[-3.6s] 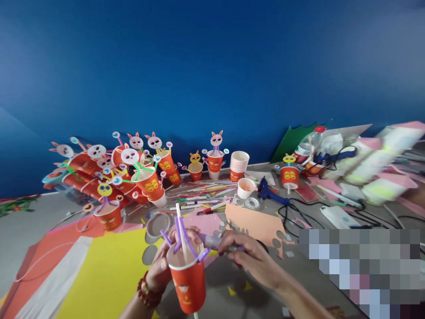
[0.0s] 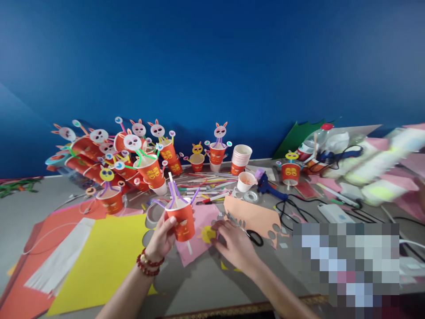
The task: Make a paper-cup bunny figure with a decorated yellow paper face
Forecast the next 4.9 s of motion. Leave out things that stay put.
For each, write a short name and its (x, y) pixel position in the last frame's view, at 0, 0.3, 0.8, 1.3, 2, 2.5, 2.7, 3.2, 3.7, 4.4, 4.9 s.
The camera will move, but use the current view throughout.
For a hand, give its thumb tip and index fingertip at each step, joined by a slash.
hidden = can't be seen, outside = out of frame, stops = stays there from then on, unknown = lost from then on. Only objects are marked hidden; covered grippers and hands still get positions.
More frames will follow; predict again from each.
large white tape roll: (156, 214) (156, 214) (156, 214) (156, 214) (159, 209) (189, 230) (206, 234) (209, 231) (210, 226) (210, 228) (147, 207)
left hand: (175, 217)/(180, 201) (182, 220)/(182, 202) (184, 221)/(186, 203) (183, 217)/(174, 205) (161, 220)/(162, 220) (185, 247)/(187, 242) (205, 253)/(212, 245) (210, 254)/(220, 246) (208, 249)/(217, 242) (207, 243)/(214, 245) (153, 220)/(153, 218)
right hand: (214, 239)/(211, 231) (211, 242)/(207, 230) (211, 241)/(209, 232) (256, 212)/(257, 214) (247, 221)/(244, 222) (232, 244)/(226, 235) (219, 251)/(216, 236) (223, 242)/(221, 237) (225, 240)/(226, 231) (227, 245)/(225, 249) (225, 237)/(222, 232)

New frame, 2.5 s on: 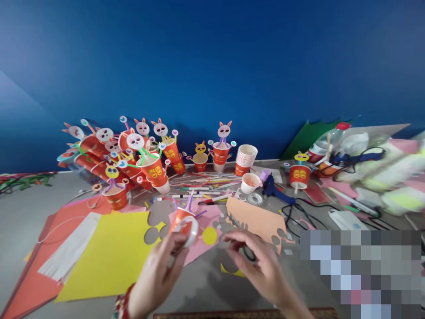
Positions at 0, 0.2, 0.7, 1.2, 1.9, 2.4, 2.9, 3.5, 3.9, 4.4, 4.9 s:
yellow paper bunny face: (210, 235) (210, 235) (210, 235) (210, 235) (210, 235) (210, 235) (209, 236) (215, 237) (219, 234) (217, 232) (217, 235)
large white tape roll: (187, 232) (203, 237) (207, 234) (209, 229) (208, 231) (147, 206) (156, 212) stops
left hand: (182, 248)/(185, 243) (202, 256)/(210, 249) (208, 257)/(218, 250) (206, 252)/(216, 246) (205, 245)/(212, 248) (153, 219)/(153, 217) (161, 218)/(161, 210) (163, 235)/(166, 226) (211, 238)/(215, 241) (211, 233)/(213, 236) (214, 236)/(213, 238)
right hand: (231, 249)/(225, 239) (217, 255)/(214, 240) (221, 246)/(220, 241) (224, 244)/(225, 235) (225, 249)/(223, 254) (225, 241)/(222, 235) (216, 242)/(213, 212) (218, 239)/(226, 211) (220, 239)/(233, 209) (225, 237)/(227, 242) (222, 234)/(225, 238)

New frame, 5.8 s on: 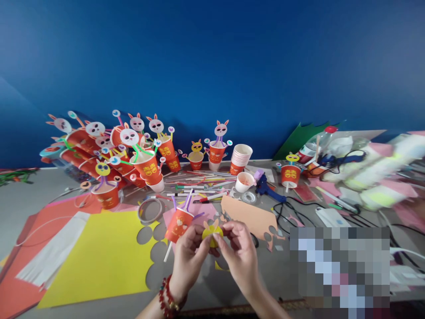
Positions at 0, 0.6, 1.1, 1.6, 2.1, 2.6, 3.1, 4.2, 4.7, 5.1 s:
yellow paper bunny face: (212, 235) (214, 232) (213, 233) (211, 229) (209, 229) (209, 228) (209, 228) (211, 240) (207, 243) (219, 231)
left hand: (212, 235)/(208, 239) (210, 234)/(212, 239) (210, 234)/(209, 244) (209, 237)/(211, 243) (206, 242)/(212, 241) (207, 243)/(212, 242) (207, 244)/(212, 242) (210, 241)/(211, 249) (207, 243)/(213, 263) (181, 222)/(169, 204)
right hand: (219, 234)/(221, 231) (223, 229)/(224, 225) (222, 230)/(224, 226) (219, 238)/(214, 237) (216, 237)/(212, 239) (217, 236)/(211, 239) (218, 236)/(211, 239) (220, 236)/(215, 236) (218, 239)/(221, 243) (227, 231)/(228, 235)

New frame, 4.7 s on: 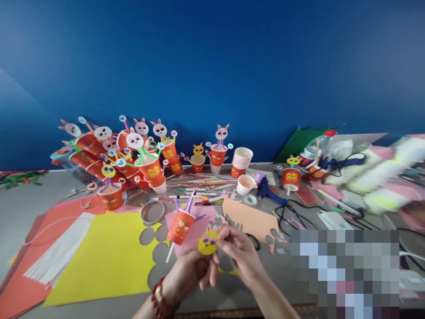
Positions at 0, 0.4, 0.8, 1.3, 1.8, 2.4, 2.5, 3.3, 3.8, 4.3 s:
red paper cup with purple straw arms: (181, 227) (182, 227) (188, 233) (211, 245) stops
yellow paper bunny face: (209, 243) (219, 231) (227, 219) (226, 202) (223, 199) (218, 199) stops
left hand: (208, 244)/(214, 263) (183, 223)/(172, 206) (191, 229)/(182, 210) (217, 247)/(206, 221) (217, 246)/(205, 219) (216, 245)/(209, 220) (215, 245)/(206, 220) (212, 243)/(199, 218) stops
right hand: (219, 239)/(222, 244) (227, 232)/(229, 236) (235, 220)/(237, 223) (237, 204)/(240, 203) (233, 200)/(235, 199) (227, 199)/(230, 198) stops

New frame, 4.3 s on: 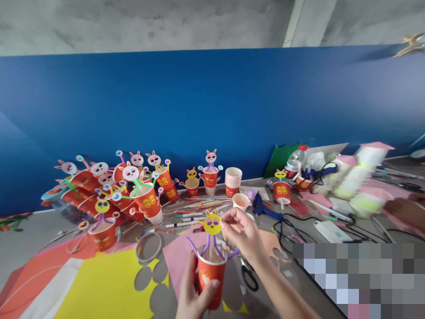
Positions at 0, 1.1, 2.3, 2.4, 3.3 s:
left hand: (212, 276)/(197, 248) (215, 278)/(201, 247) (218, 285)/(203, 249) (218, 284)/(203, 249) (215, 281)/(202, 250)
right hand: (221, 222)/(224, 222) (215, 223)/(224, 228) (212, 235)/(211, 236) (211, 234)/(210, 235) unknown

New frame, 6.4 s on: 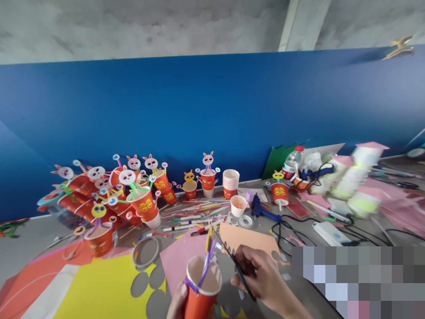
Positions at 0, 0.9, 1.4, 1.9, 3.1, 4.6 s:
yellow paper bunny face: (209, 237) (210, 239) (212, 239) (214, 240) hidden (219, 243)
black-handled scissors: (235, 262) (232, 262) (231, 263) (234, 264) (240, 259) (247, 298)
right hand: (232, 276)/(246, 273) (220, 272)/(247, 272) (222, 273)/(240, 274) (221, 273)/(240, 271) (245, 269)/(249, 270) (231, 253)/(225, 244)

